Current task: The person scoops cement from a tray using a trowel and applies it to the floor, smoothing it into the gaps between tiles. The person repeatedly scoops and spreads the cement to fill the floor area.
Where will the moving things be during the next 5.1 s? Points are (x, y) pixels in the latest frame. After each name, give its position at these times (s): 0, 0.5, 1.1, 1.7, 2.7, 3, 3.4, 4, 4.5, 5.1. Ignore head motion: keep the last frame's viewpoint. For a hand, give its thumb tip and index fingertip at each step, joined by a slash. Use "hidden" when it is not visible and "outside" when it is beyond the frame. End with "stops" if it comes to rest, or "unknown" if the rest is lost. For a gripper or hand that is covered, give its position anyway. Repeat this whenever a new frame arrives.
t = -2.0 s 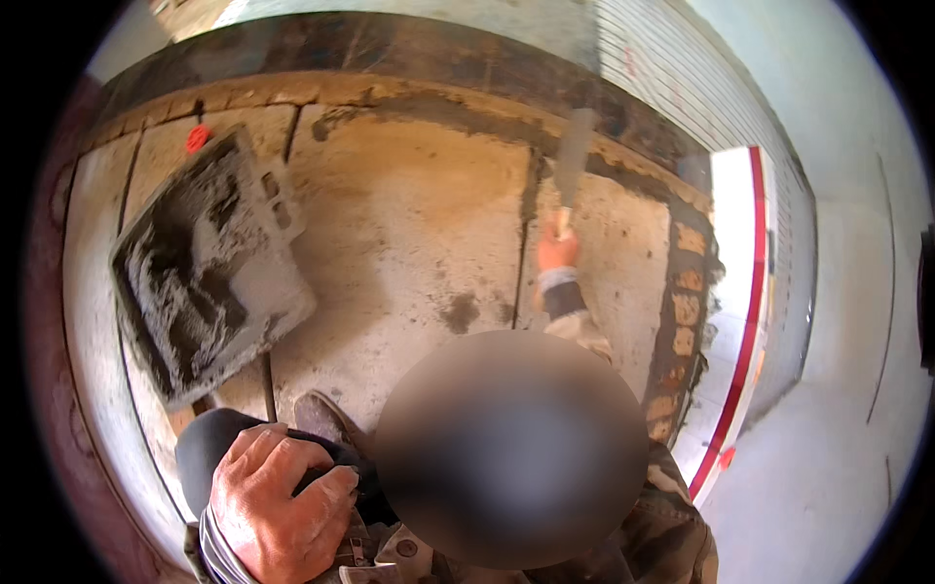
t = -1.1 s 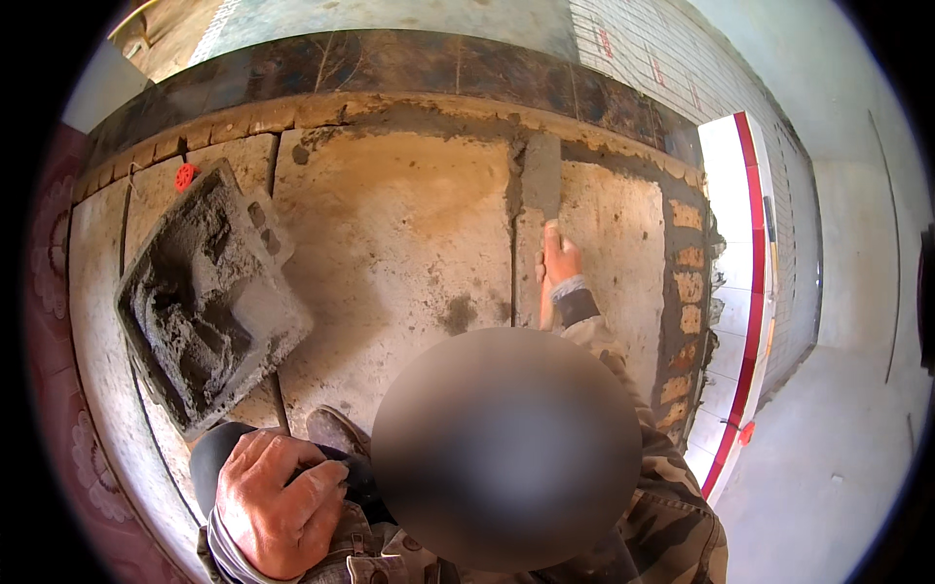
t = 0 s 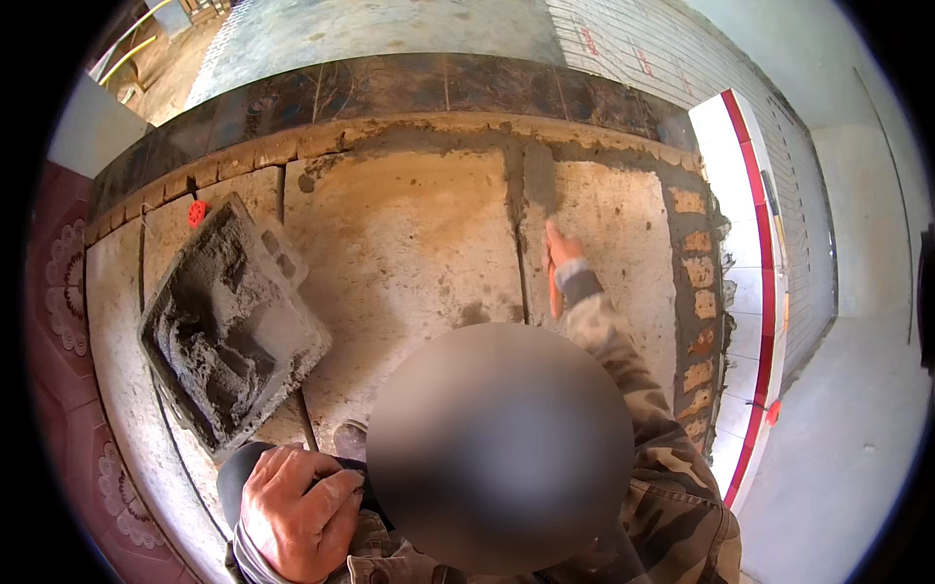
wooden-handled trowel: (544, 201) (549, 275) (502, 199) (468, 225) (278, 368) (279, 364) (489, 355) (544, 312) (519, 283) (527, 339)
wet cement scoop: hidden hidden hidden hidden (261, 391) (263, 386) (450, 336) (527, 282) hidden hidden
left hand: (356, 507)/(355, 486) (339, 550)/(329, 533) (352, 485)/(351, 468) (345, 545)/(330, 516) outside outside outside (349, 565)/(353, 557) (343, 535)/(347, 526) (336, 544)/(341, 535)
right hand: (550, 220)/(546, 250) (560, 296)/(556, 322) (500, 221)/(502, 247) (483, 259)/(483, 270) (287, 363)/(299, 334) (288, 357)/(317, 333) (521, 393)/(543, 403) (548, 344)/(555, 351) (524, 323)/(530, 322) (532, 379)/(537, 373)

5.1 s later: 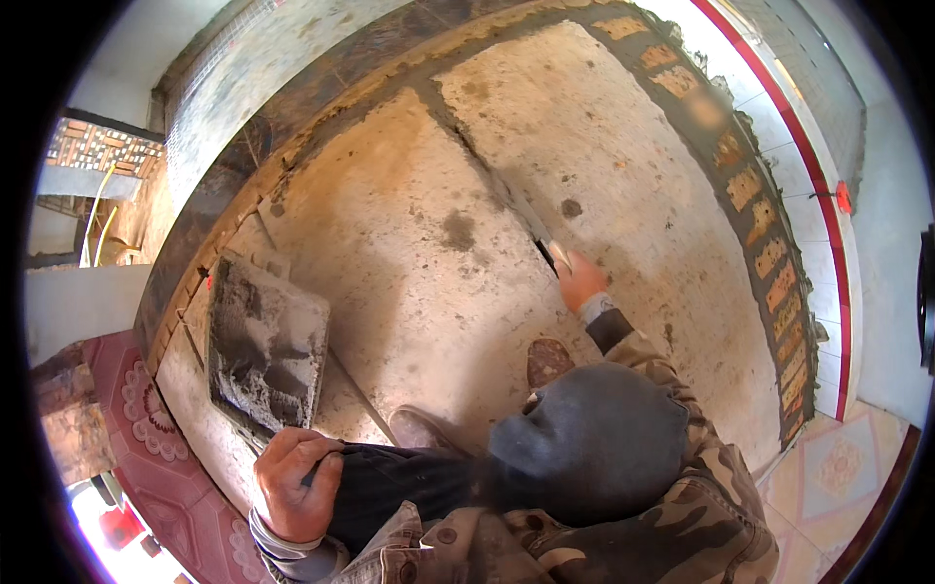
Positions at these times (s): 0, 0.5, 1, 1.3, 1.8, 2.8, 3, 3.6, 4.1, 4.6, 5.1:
wooden-handled trowel: (535, 226) (556, 256) (549, 255) (568, 282) (574, 290) (521, 219) (509, 168) (499, 169) (267, 310) (312, 358) (301, 359)
left hand: (327, 458)/(331, 449) (336, 453)/(337, 438) (338, 453)/(337, 435) (343, 451)/(341, 432) (342, 443)/(343, 426) (346, 446)/(343, 421) (353, 463)/(347, 435) (404, 514)/(386, 491) (369, 581)/(348, 563) outside/(318, 583) outside/(323, 577)
right hand: (558, 262)/(565, 256) (578, 294)/(583, 287) (570, 298)/(577, 287) (588, 326)/(593, 312) (598, 333)/(601, 318) (556, 246)/(559, 237) (541, 195)/(551, 195) (538, 201)/(551, 210) (282, 284)/(282, 265) (317, 332)/(314, 315) (298, 336)/(308, 309)

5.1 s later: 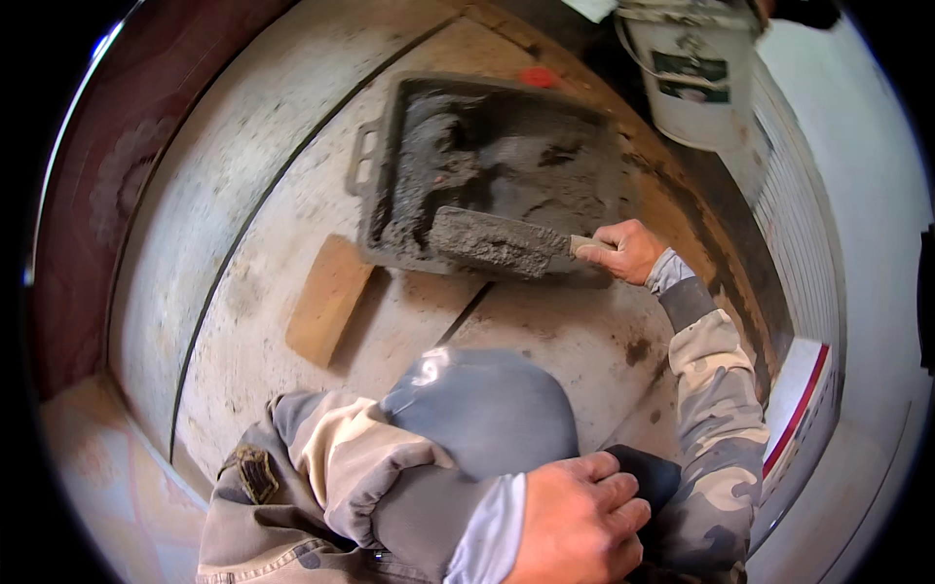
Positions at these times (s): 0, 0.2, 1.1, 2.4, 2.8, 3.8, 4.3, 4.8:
wooden-handled trowel: (532, 245) (584, 292) (675, 352) (626, 412) (664, 351) (622, 424) (613, 415) (613, 432)
wet cement scoop: (489, 245) (551, 262) (678, 337) hidden hidden hidden hidden hidden
left hand: (599, 567)/(614, 545) (584, 554)/(622, 524) (601, 495)/(632, 486) (605, 498)/(631, 485) (594, 493)/(620, 474) (611, 491)/(633, 486) (615, 491)/(633, 484) (623, 483)/(640, 477)
right hand: (579, 256)/(600, 260) (620, 330)/(619, 340) (656, 379)/(670, 372) (602, 428)/(588, 430) (640, 354)/(629, 357) (596, 448)/(591, 450) (587, 440)/(597, 436) (585, 458)/(588, 456)

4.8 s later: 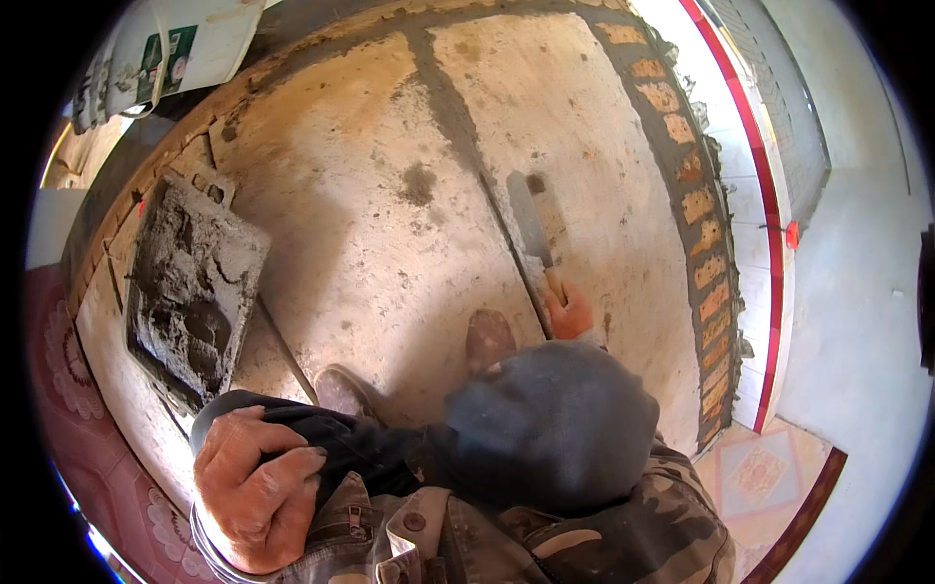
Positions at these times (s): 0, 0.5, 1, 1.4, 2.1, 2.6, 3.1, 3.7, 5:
wooden-handled trowel: (538, 242) (522, 244) (522, 248) (532, 234) (216, 272) (248, 316) (309, 281) (557, 303) (543, 317)
wet cement scoop: hidden hidden hidden hidden hidden (245, 345) (282, 282) (548, 277) (525, 286)
left hand: (308, 481)/(315, 461) (306, 458)/(310, 437) (232, 537)/(224, 528) (327, 488)/(318, 471) outside outside outside (319, 578)/(319, 568) (339, 504)/(344, 494)
right hand: (543, 295)/(549, 286) (537, 291)/(545, 278) (538, 295)/(540, 278) (543, 285)/(548, 272) (231, 250)/(232, 228) (247, 292)/(255, 262) (335, 292)/(372, 296) (574, 339)/(582, 349) (556, 360)/(561, 356)

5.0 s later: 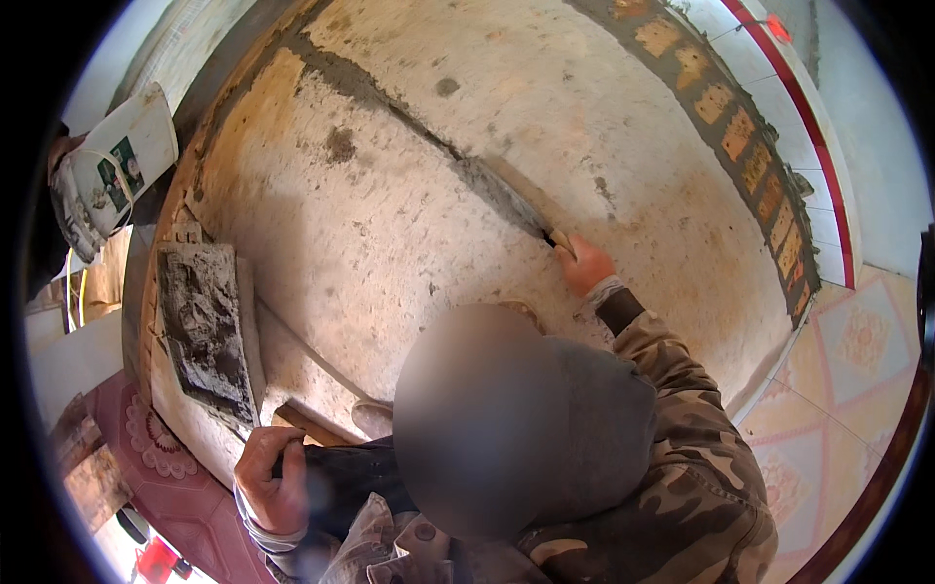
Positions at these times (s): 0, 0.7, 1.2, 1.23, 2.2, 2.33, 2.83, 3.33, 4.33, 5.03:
wooden-handled trowel: (526, 213) (564, 256) (585, 285) (586, 285) (576, 288) (553, 290) (494, 178) (595, 308) (421, 108) (430, 117)
left hand: (290, 450)/(294, 439) (291, 434)/(296, 424) (291, 425)/(297, 416) (291, 425)/(297, 416) (287, 414)/(293, 406) (291, 413)/(296, 406) (297, 421)/(300, 412) (298, 431)/(301, 418) (319, 471)/(309, 455) (337, 495)/(326, 476)
right hand: (559, 252)/(568, 247) (594, 291)/(600, 284) (611, 321)/(617, 310) (612, 322)/(618, 312) (605, 322)/(607, 307) (594, 312)/(592, 297) (529, 207)/(531, 198) (595, 342)/(598, 356) (451, 146)/(462, 141) (447, 133)/(456, 155)

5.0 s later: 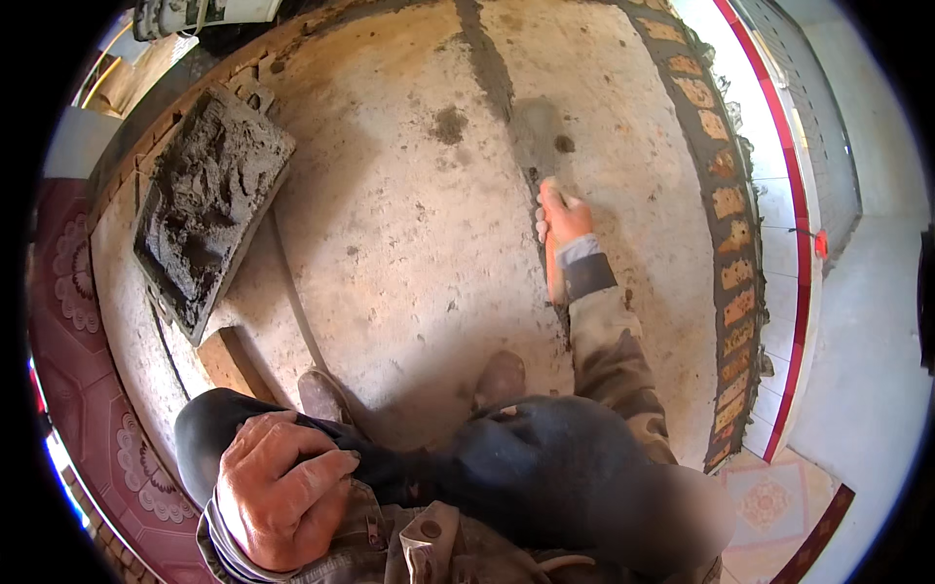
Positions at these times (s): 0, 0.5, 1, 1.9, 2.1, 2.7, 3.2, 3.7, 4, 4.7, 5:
wooden-handled trowel: (542, 161) (563, 297) (590, 365) (497, 155) (535, 131) (573, 114) (569, 151) (561, 173) (508, 203) (510, 157) (539, 231)
left hand: (337, 485)/(343, 462) (328, 494)/(340, 479) (328, 497)/(341, 482) (328, 523)/(327, 504) (329, 517)/(331, 500) (326, 512)/(331, 494) (324, 509)/(328, 491) (328, 519)/(330, 500) (308, 506)/(309, 486) (318, 512)/(303, 496) (318, 487)/(327, 477)
right hand: (548, 183)/(539, 205) (571, 333)/(568, 347) (575, 403)/(568, 415) (508, 183)/(512, 201) (546, 181)/(548, 194) (567, 169)/(573, 189) (556, 192)/(561, 204) (554, 213)/(561, 215) (467, 239)/(483, 237) (510, 215)/(526, 185) (537, 291)/(553, 261)

